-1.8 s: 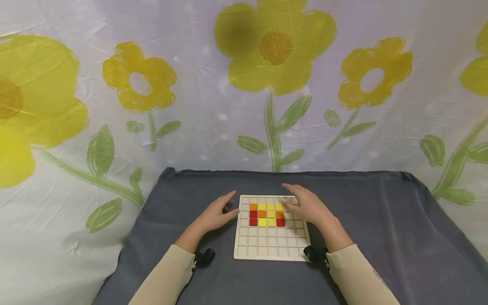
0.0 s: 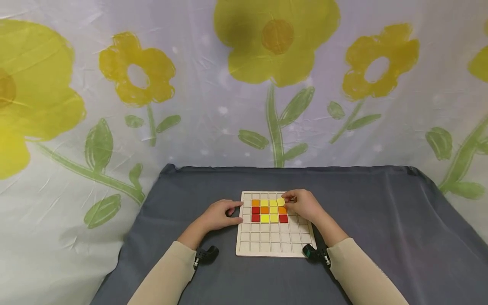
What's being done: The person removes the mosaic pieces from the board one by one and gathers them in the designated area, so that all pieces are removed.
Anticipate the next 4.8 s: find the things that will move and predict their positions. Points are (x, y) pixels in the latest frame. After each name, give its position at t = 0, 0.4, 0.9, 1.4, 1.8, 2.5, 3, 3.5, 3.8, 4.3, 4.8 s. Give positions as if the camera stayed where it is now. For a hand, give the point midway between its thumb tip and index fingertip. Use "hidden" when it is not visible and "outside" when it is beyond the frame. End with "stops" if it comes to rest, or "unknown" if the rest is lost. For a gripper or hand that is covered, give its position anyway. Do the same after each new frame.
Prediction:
yellow square mosaic tile: (281, 202) (282, 201) (289, 191) (304, 183) (313, 180) (317, 189) (317, 197) (315, 202) stops
right hand: (276, 200) (277, 200) (285, 191) (300, 183) (309, 181) (313, 189) (313, 195) (311, 201) (310, 202) (310, 195) (309, 187)

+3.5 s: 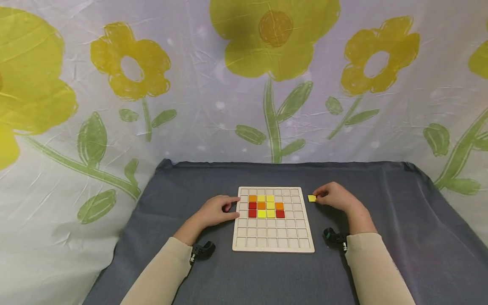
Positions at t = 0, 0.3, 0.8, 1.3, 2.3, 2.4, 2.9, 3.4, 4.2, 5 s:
right hand: (308, 197) (307, 198) (308, 191) (306, 183) (286, 180) (282, 181) (268, 188) (266, 195) (265, 197) (270, 192)

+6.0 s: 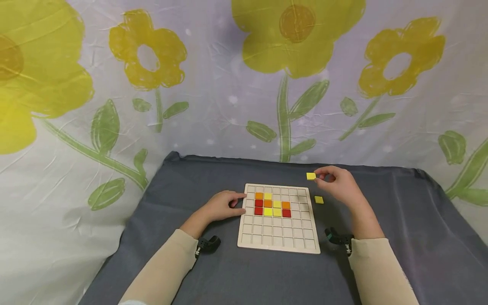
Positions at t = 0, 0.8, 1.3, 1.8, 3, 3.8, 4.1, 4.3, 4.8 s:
yellow square mosaic tile: (311, 176) (332, 181) (334, 191) (332, 199) stops
right hand: (308, 177) (328, 181) (329, 190) (328, 198) (325, 179) (303, 170) (289, 172) (280, 174) (266, 189)

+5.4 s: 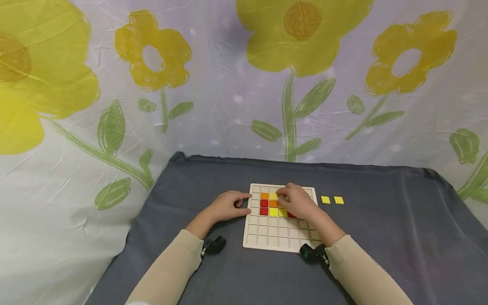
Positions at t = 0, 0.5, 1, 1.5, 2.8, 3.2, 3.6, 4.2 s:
yellow square mosaic tile: (273, 197) (273, 196) (281, 188) (301, 176) (353, 179) (358, 186) (358, 195) (354, 200)
right hand: (269, 196) (270, 195) (278, 189) (298, 177) (348, 177) (352, 185) (353, 193) (350, 199)

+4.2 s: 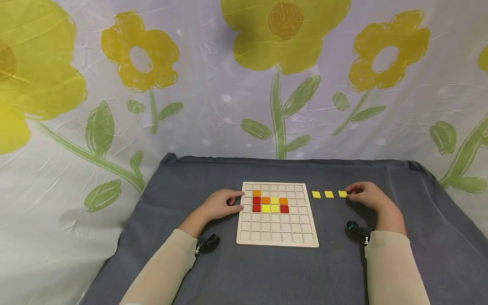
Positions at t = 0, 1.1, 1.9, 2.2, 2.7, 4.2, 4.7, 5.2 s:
right hand: (339, 193) (325, 169) (292, 170) (283, 174) (270, 178) (254, 193) stops

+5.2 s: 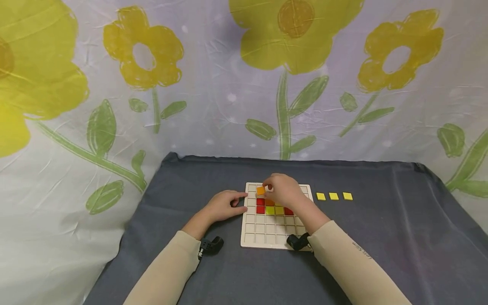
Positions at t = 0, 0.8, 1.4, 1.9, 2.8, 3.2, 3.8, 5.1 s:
orange square mosaic tile: (261, 190) (283, 181) (311, 171) (331, 171) (364, 185) (363, 197) stops
right hand: (257, 191) (279, 182) (307, 172) (327, 171) (359, 185) (359, 196) (358, 193) (294, 185)

